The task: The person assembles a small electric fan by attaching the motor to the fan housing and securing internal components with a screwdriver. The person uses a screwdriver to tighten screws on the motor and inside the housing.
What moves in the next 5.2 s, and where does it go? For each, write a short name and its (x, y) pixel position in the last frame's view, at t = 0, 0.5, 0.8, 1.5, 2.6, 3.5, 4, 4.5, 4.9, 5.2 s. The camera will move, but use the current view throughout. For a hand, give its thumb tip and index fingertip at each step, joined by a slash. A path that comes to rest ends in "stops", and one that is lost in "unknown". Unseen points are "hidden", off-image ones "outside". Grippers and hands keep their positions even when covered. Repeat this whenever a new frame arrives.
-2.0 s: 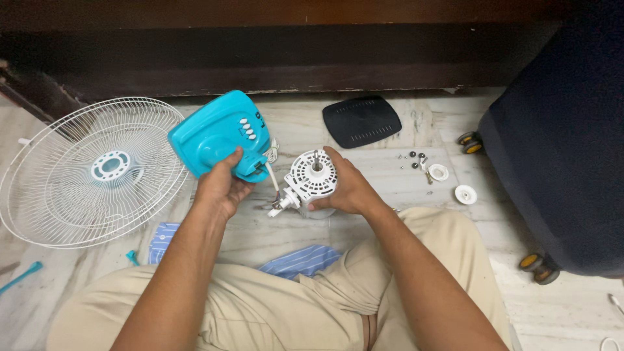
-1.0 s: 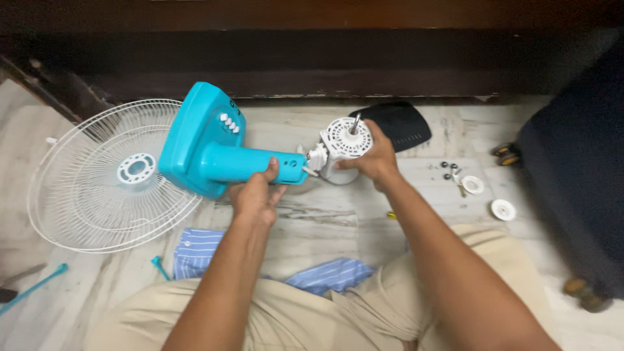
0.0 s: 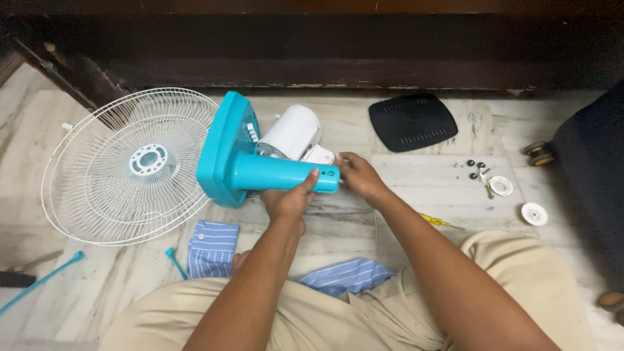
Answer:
teal fan base housing: (244, 161) (256, 167) (268, 171) (320, 208) (395, 207) (350, 198) (344, 194) (325, 210) (316, 223) (328, 220)
white fan motor: (292, 135) (292, 135) (292, 135) (292, 135) (287, 135) (283, 113) (285, 110) (285, 110) (292, 113) (281, 107)
left hand: (317, 174)/(284, 170) (327, 174)/(309, 175) (263, 162)/(231, 140) (367, 198)/(339, 190) (291, 163)/(279, 136) (266, 131)/(268, 117) (264, 127)/(269, 119) (266, 132)/(272, 126) (305, 150)/(304, 137) (309, 257)/(312, 219)
right hand: (335, 155)/(337, 156) (336, 176)/(330, 180) (347, 177)/(336, 186) (356, 247)/(364, 199) (447, 181)/(432, 175) (410, 181)/(392, 169) (401, 182)/(383, 165) (379, 197)/(372, 180) (357, 207)/(368, 206) (358, 223)/(370, 210)

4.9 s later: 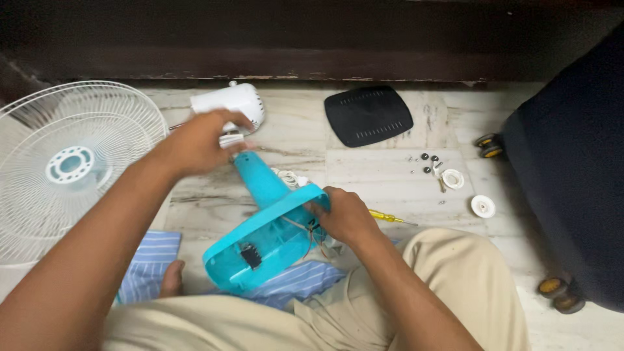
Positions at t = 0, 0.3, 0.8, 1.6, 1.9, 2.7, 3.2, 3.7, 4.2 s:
teal fan base housing: (265, 226) (276, 223) (272, 208) (259, 184) (265, 183) (261, 178) (263, 181) (261, 184) (262, 175)
white fan motor: (228, 108) (213, 100) stops
small metal screw: (411, 172) (411, 172) (411, 172) (411, 172) hidden hidden hidden (358, 154) (268, 193)
left hand: (247, 149)/(247, 134) (250, 267)/(256, 224) (248, 228)/(249, 198) (236, 205)/(231, 172) (249, 200)/(242, 150) (251, 185)/(247, 149) (245, 189)/(241, 158) (230, 216)/(234, 159) (233, 207)/(232, 160)
right hand: (308, 207)/(321, 206) (312, 224)/(326, 209) (317, 191)/(326, 177) (300, 176)/(307, 151) (379, 141)/(377, 138) (414, 159)/(409, 153) (413, 150)/(410, 147) (357, 156)/(359, 155) (267, 200)/(269, 196)

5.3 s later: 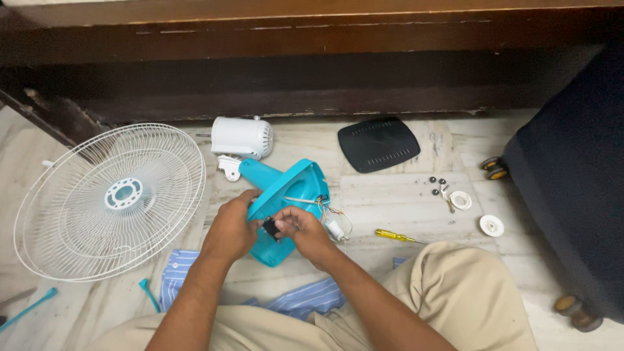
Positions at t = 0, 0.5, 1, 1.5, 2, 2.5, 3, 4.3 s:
left hand: (256, 221)/(258, 192) (257, 222)/(260, 193) (257, 223)/(263, 198) (258, 226)/(266, 197) (262, 227)/(267, 199) (265, 233)/(265, 200) (263, 230)/(264, 200) (267, 227)/(264, 200)

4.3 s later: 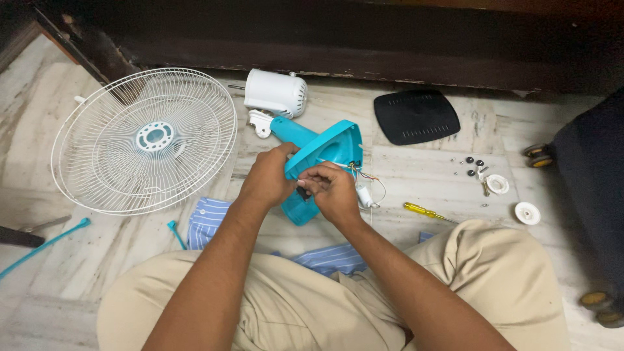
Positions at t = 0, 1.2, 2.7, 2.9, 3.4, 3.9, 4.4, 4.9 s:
yellow screwdriver: (425, 212) (425, 212) (373, 173) (342, 180) (322, 190) stops
right hand: (301, 183)/(300, 178) (300, 183)/(303, 179) (390, 178)/(388, 179) (351, 184)/(345, 188) (327, 191)/(329, 191) (327, 190)/(329, 199) stops

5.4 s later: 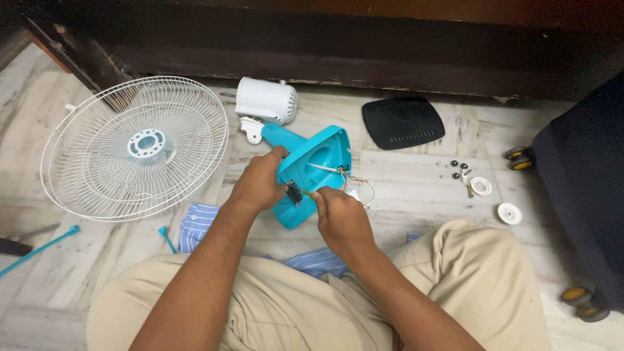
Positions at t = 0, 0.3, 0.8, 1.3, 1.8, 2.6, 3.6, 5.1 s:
yellow screwdriver: (307, 193) (307, 193) (308, 193) (304, 192) (302, 193) (308, 198) (304, 193) (438, 155)
left hand: (282, 186)/(287, 157) (283, 187)/(288, 157) (283, 187)/(288, 157) (283, 187)/(288, 157) (283, 188)/(286, 156) (281, 187)/(287, 158) (282, 187)/(286, 158) (302, 187)/(291, 154)
right hand: (314, 194)/(319, 201) (311, 196)/(321, 201) (311, 195)/(321, 202) (306, 196)/(316, 197) (302, 195)/(312, 205) (297, 200)/(309, 198) (299, 191)/(304, 195) (435, 165)/(442, 165)

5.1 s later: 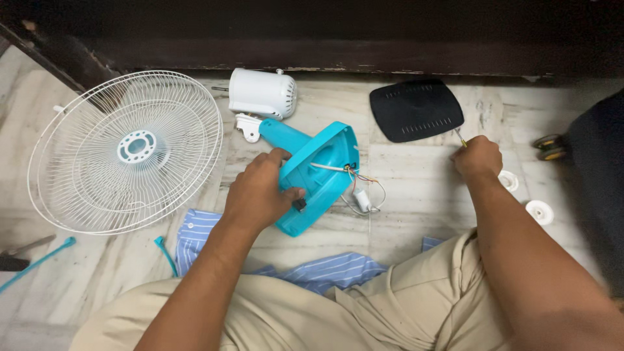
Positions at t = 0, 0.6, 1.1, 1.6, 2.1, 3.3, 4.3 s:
yellow screwdriver: (462, 141) (384, 175) (320, 205) stops
left hand: (301, 196)/(287, 158) (287, 202)/(281, 172) (278, 194)/(279, 179) (280, 190)/(278, 182) (278, 191)/(279, 183) (280, 195)/(279, 184) (277, 198)/(277, 187)
right hand: (458, 153)/(467, 153) (383, 196)/(367, 182) (314, 219)/(307, 207) (315, 218)/(310, 209) (315, 212)/(314, 210) stops

